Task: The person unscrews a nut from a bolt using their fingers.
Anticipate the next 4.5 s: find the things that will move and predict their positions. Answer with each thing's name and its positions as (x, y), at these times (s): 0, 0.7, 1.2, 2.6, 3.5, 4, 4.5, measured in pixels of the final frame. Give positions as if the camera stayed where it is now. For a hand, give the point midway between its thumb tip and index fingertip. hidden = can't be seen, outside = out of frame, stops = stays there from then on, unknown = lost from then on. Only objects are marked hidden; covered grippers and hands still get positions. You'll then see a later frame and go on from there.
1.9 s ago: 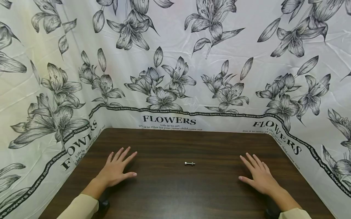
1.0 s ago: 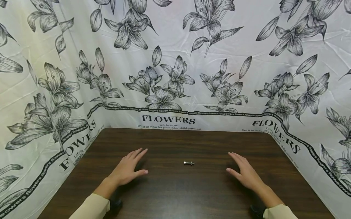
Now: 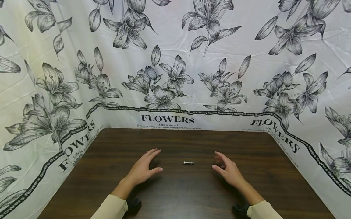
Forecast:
silver bolt: (188, 163) (188, 163) (188, 163) (188, 163) (187, 161) (188, 156) (188, 153)
small silver nut: (191, 163) (191, 163) (191, 163) (192, 163) (191, 161) (192, 156) (193, 153)
left hand: (157, 160) (167, 159) (174, 159) (182, 163) (182, 162) (182, 157) (182, 154)
right hand: (211, 160) (203, 159) (198, 160) (189, 165) (189, 162) (189, 157) (190, 155)

